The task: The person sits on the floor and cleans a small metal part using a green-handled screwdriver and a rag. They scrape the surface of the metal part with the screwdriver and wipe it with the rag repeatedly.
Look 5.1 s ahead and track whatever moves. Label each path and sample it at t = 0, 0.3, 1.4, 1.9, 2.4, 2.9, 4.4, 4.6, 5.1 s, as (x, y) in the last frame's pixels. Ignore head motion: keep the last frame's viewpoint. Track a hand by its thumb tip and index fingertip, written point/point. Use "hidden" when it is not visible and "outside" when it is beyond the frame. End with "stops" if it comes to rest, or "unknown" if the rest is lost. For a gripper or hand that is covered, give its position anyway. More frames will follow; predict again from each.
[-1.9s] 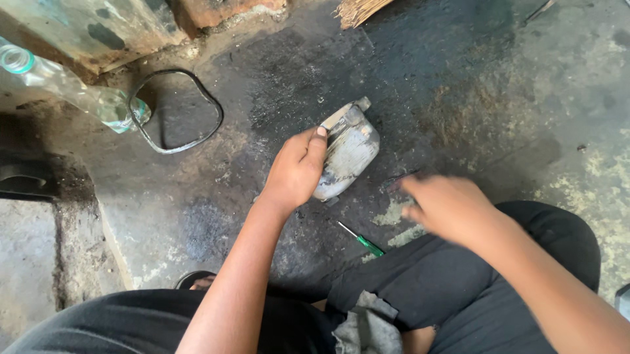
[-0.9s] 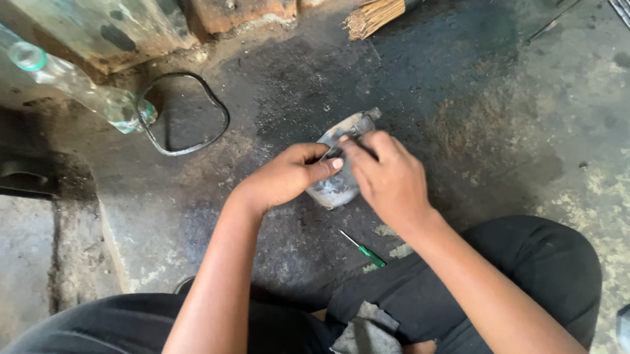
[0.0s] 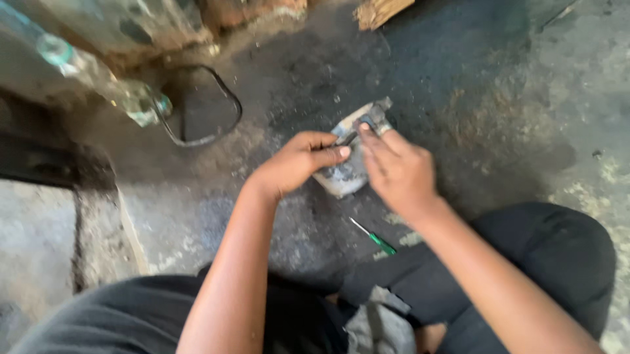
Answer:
green-handled screwdriver: (374, 237) (374, 237) (374, 237) (373, 237) (379, 158) (385, 161) (400, 149) (400, 154) (390, 161)
folded maroon sandpaper strip: (365, 126) (364, 127) (393, 186) (383, 202) stops
right hand: (364, 156)/(357, 138) (364, 158)/(359, 142) (398, 186)/(392, 187) (374, 244)/(374, 235) (369, 167)/(363, 149) (369, 167)/(364, 157) (382, 163)/(378, 160) (386, 157)/(379, 149) (383, 154)/(377, 148)

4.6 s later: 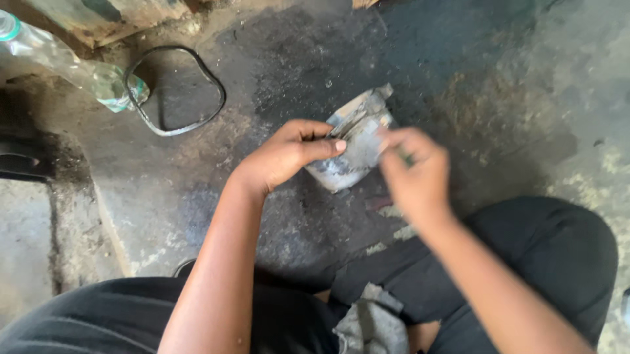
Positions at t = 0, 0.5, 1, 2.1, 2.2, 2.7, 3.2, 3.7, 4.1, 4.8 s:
green-handled screwdriver: (399, 152) (389, 161) (377, 170) (394, 155) (388, 156) (386, 155) (387, 159) (401, 146) (402, 146) (382, 172)
right hand: (382, 150)/(375, 142) (379, 148)/(373, 142) (375, 158)/(371, 156) (383, 145)/(378, 138) (371, 164)/(368, 158) (371, 167)/(367, 157) (369, 160)/(366, 157) (373, 154)/(370, 148) (382, 148)/(377, 142) (374, 155)/(371, 154)

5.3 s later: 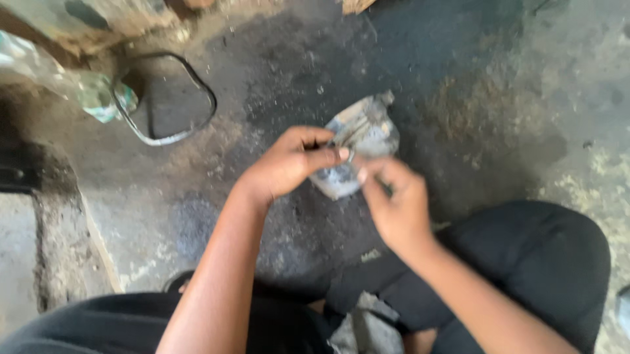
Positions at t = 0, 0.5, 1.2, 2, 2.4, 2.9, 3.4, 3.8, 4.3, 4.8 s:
green-handled screwdriver: (378, 180) (381, 171) (380, 174) (378, 174) (389, 160) (381, 167) (384, 161) stops
right hand: (367, 172)/(363, 165) (368, 170)/(364, 163) (368, 166)/(362, 161) (367, 172)/(363, 163) (374, 160)/(371, 151) (371, 167)/(366, 158) (372, 161)/(368, 154) (371, 161)/(367, 154) (372, 161)/(371, 155) (371, 161)/(369, 159)

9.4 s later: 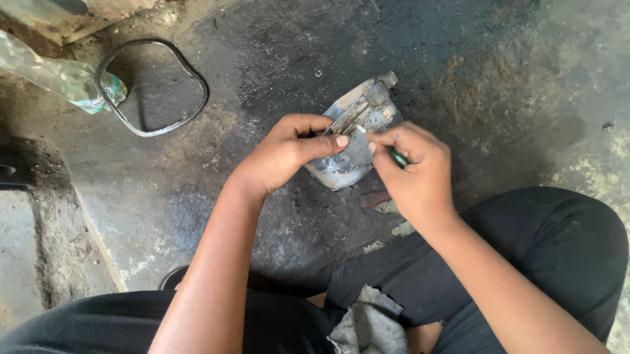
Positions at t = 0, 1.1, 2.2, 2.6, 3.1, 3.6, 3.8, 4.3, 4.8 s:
grey metal cover: (352, 135) (348, 138) (288, 167) (337, 136) (334, 134) (342, 132) (343, 132) (349, 128) (349, 130)
green-handled screwdriver: (388, 149) (409, 148) (457, 102) (439, 111) (389, 149) (380, 137) (384, 139) (416, 140) hidden
left hand: (345, 142)/(346, 144) (341, 141)/(343, 145) (315, 134)/(284, 144) (322, 123)/(309, 124) (321, 123)/(314, 130) (334, 120)/(322, 147) (333, 120)/(324, 147) (337, 117)/(324, 144) (336, 117)/(332, 140)
right hand: (373, 146)/(372, 143) (392, 141)/(387, 140) (448, 101)/(448, 94) (433, 109)/(426, 99) (375, 142)/(367, 120) (368, 127)/(366, 123) (367, 128)/(365, 126) (409, 139)/(409, 131) (380, 203)/(376, 192)

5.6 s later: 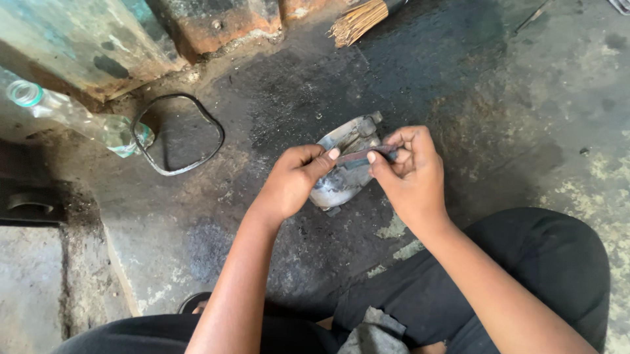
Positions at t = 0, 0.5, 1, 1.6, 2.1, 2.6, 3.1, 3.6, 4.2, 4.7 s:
grey metal cover: (345, 163) (347, 162) (348, 161) (346, 163) (345, 163) (348, 158) (350, 154) (353, 155) stops
folded maroon sandpaper strip: (364, 156) (370, 142) (372, 136) (370, 141) (367, 139) (364, 148) (362, 153) (370, 154) (372, 140) (389, 136)
left hand: (337, 151)/(330, 176) (341, 153)/(335, 176) (344, 152)/(335, 177) (336, 161)/(331, 182) (333, 165)/(332, 184) (338, 159)/(334, 178) (342, 157)/(336, 177) (350, 159)/(337, 181) (351, 157)/(337, 177) (351, 158)/(345, 180)
right hand: (373, 155)/(389, 142) (377, 145)/(375, 137) (373, 151)/(378, 123) (358, 149)/(359, 156) (358, 148)/(356, 157) (354, 160)/(354, 164) (348, 165)/(349, 168) (358, 164)/(359, 162) (364, 152)/(367, 163) (378, 149)/(376, 156)

